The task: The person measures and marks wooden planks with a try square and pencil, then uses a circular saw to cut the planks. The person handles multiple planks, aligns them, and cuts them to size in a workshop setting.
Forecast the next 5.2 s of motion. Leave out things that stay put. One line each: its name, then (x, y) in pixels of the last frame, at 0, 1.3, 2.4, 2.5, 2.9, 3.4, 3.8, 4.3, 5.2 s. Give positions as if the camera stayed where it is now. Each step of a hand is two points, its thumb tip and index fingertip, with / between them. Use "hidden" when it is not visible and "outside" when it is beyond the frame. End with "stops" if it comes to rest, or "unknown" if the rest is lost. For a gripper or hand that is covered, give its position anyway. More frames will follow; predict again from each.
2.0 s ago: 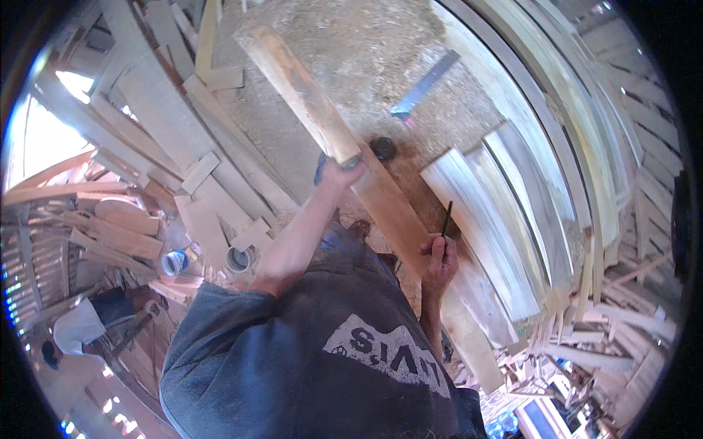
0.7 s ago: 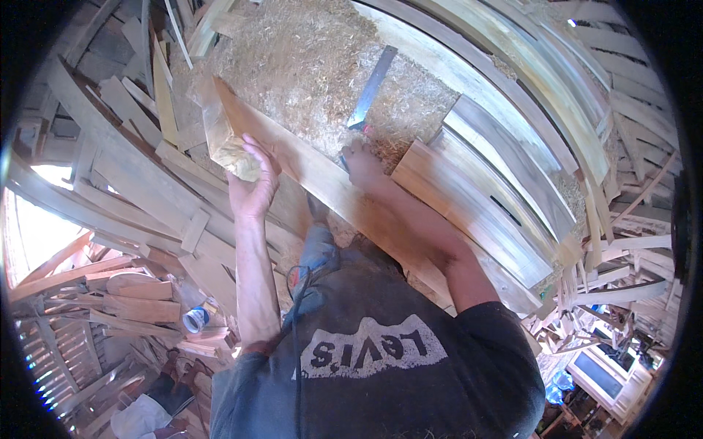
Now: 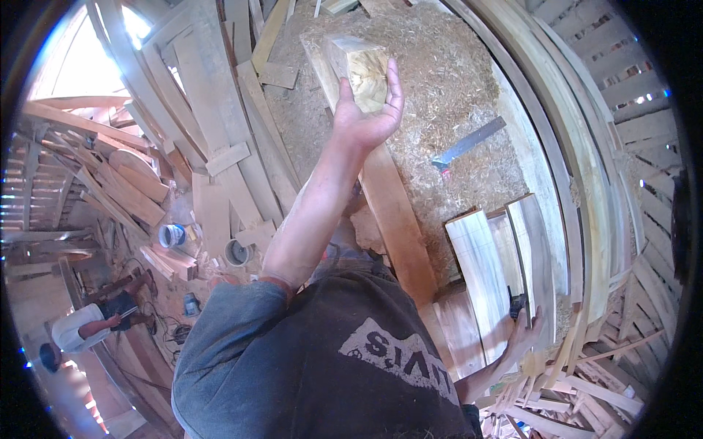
short thick wooden plank: (360, 68) (351, 92) (389, 90) (391, 80) (382, 88) (344, 77) (367, 133) (358, 106) (358, 106)
left hand: (340, 77)/(384, 65) (334, 123)/(340, 131) (392, 86)/(378, 79) (413, 90)/(381, 76) (408, 87)/(386, 83) (337, 89)/(341, 93) (362, 102)/(362, 105) (375, 303)/(368, 293) (502, 284)/(504, 278)
right hand: (525, 311)/(539, 306) (371, 174)/(392, 151) (445, 167)/(428, 160) (443, 171)/(421, 163) (433, 156)/(412, 154) (384, 164)/(387, 119) (413, 207)/(443, 202) (333, 387)/(336, 384) (507, 353)/(510, 350)

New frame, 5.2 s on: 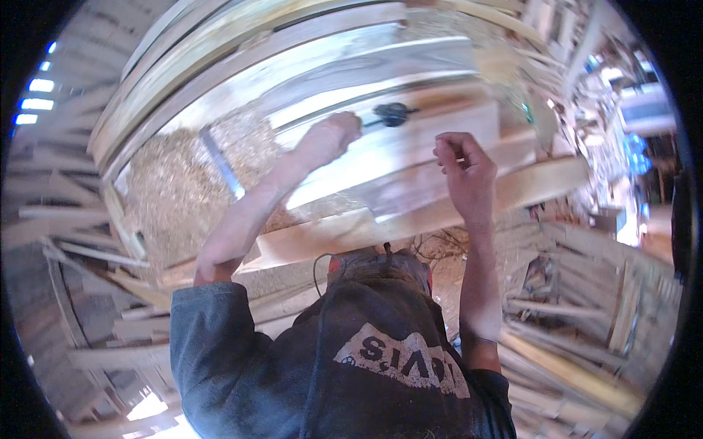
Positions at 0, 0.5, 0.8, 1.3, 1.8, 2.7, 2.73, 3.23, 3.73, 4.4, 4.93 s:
black pencil: (373, 122) (382, 120) (368, 129) (379, 147) (345, 99) (308, 174) (308, 176) (313, 173) (314, 173) (314, 171) (312, 143)
steel try square with red handle: (223, 165) (223, 165) (223, 165) (219, 152) (229, 194) (270, 258) (270, 257) (293, 234) (291, 235) (295, 243) (272, 293)
left hand: (362, 135)/(356, 131) (379, 127)/(378, 124) (342, 139)/(340, 134) (236, 156)/(231, 162) (212, 170)/(232, 174) (274, 200)/(276, 217) (274, 200)/(277, 216) (290, 187)/(300, 196) (290, 186)/(300, 194) (290, 188)/(302, 194) (252, 267)/(251, 258)
right hand: (443, 145)/(442, 138) (411, 121)/(408, 116) (417, 123)/(413, 110) (352, 134)/(353, 142) (330, 92)/(332, 109) (306, 187)/(289, 169) (306, 190)/(287, 172) (312, 188)/(294, 173) (314, 186)/(295, 173) (314, 184)/(294, 172) (302, 148)/(297, 155)

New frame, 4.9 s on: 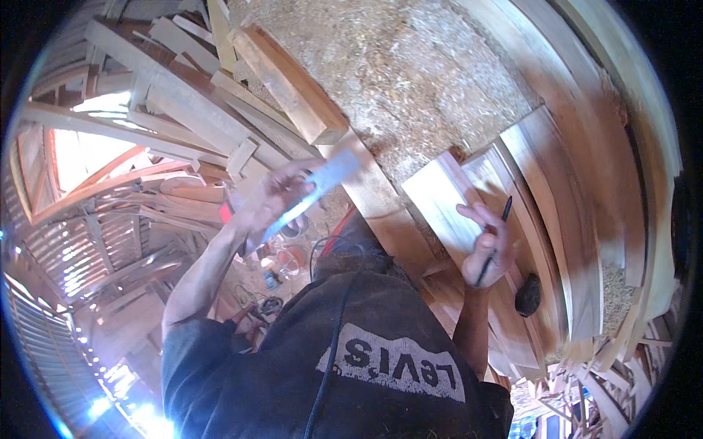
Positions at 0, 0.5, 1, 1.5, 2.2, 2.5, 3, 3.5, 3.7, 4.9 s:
black pencil: (494, 239) (370, 166) (366, 139) (359, 149) (349, 151) (345, 150) (343, 147) (351, 142) (351, 145) hidden
steel try square with red handle: (299, 205) (304, 182) (307, 184) (309, 183) (307, 182) (308, 181) (307, 180) (309, 180) (308, 180) (454, 33)
left hand: (313, 188)/(323, 170) (310, 166)/(320, 154) (315, 167)/(324, 156) (316, 167)/(325, 156) (316, 167)/(325, 157) (317, 169)/(326, 157) (314, 167)/(322, 156) (313, 166)/(323, 156) (312, 166)/(322, 156) (490, 44)/(495, 16)
right hand: (486, 238)/(475, 204) (353, 148)/(357, 151) (352, 127)/(355, 122) (347, 140)/(347, 132) (339, 143)/(338, 135) (335, 144)/(332, 135) (332, 142)/(332, 133) (337, 136)/(338, 130) (340, 141)/(341, 135) outside

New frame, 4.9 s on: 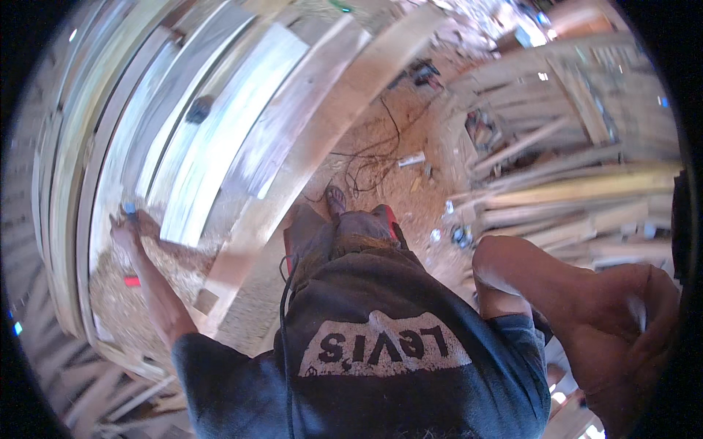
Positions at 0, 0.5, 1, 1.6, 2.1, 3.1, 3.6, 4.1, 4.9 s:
steel try square with red handle: (130, 236) (142, 249) stops
orange circular saw: (426, 75) (426, 75) (426, 75) (426, 75) (422, 84) (459, 108) (415, 111) (432, 106) (368, 218)
wooden rip fence with metal bar: hidden (391, 267) (391, 267) (391, 267) (391, 267) (391, 267) (391, 267) (390, 267) (422, 340)
left hand: (126, 212)/(113, 214) (194, 142)/(184, 125) (362, 87)/(362, 75) (426, 23)/(398, 10) (426, 23)/(395, 15) (429, 277)/(426, 282) (433, 269)/(433, 272) (389, 258)/(385, 260) (431, 344)/(421, 343)

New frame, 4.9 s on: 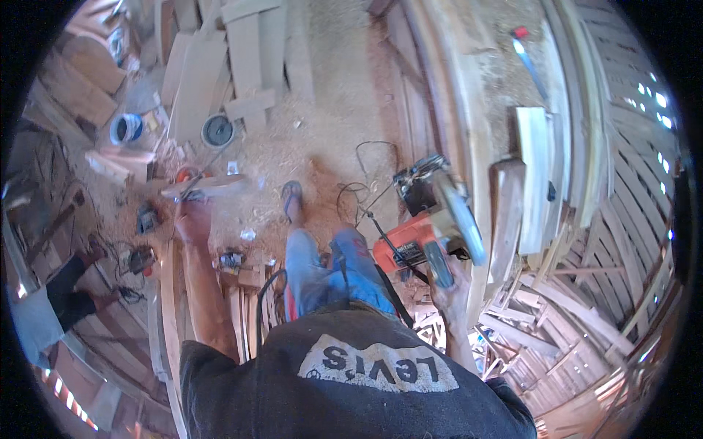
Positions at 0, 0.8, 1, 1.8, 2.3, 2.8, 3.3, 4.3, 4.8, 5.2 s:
short thick wooden plank: (467, 22) (467, 22) (467, 22) (467, 22) (467, 22) (467, 22) (467, 22) (467, 22) outside outside
orange circular saw: (431, 228) (510, 185) (503, 150) (493, 70) (488, 67) (487, 66) (494, 62) (495, 96) (519, 132) (515, 130)
wooden rip fence with metal bar: (203, 190) (290, 84) (346, 23) outside outside outside outside (477, 25) (532, 57) (527, 49)
left hand: (187, 199)/(193, 184) (274, 67)/(291, 69) (340, 6)/(349, 10) outside outside outside outside (423, 10)/(415, 11) (457, 2)/outside (456, 8)/outside
right hand: (431, 271)/(435, 259) (526, 215)/(530, 204) (523, 178)/(527, 166) (512, 82)/(517, 74) (508, 78)/(511, 70) (504, 80)/(506, 69) (514, 79)/(515, 69) (514, 121)/(515, 109) (547, 144)/(547, 136) (547, 138)/(548, 131)

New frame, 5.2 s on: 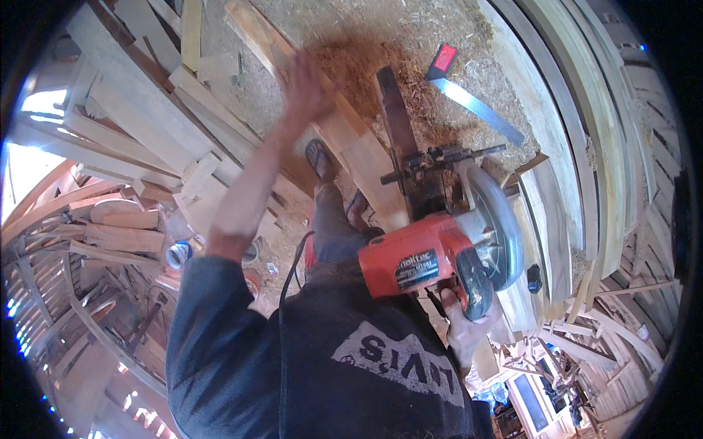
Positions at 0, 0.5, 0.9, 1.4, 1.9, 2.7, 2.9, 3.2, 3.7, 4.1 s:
orange circular saw: (448, 244) (378, 217) (367, 194) (361, 189) (357, 184) (360, 183) (351, 185) stops
wooden rip fence with metal bar: (406, 148) (314, 150) (309, 125) (326, 133) (324, 132) (312, 113) (306, 119) stops
left hand: (336, 86)/(316, 57) (282, 158)/(289, 157) (298, 137)/(315, 143) (299, 126)/(312, 138) (300, 119)/(311, 134) (300, 120)/(280, 118) (308, 150)/(304, 136) (319, 146)/(296, 139) (312, 155)/(309, 136) (297, 158)/(310, 143)
right hand: (448, 295)/(460, 275) (376, 258)/(385, 229) (328, 238)/(337, 208) (316, 227)/(328, 208) (313, 223)/(325, 202) (323, 232)/(334, 201) (330, 225)/(337, 197) (336, 222)/(343, 202) (339, 221)/(346, 204) (336, 227)/(344, 206)

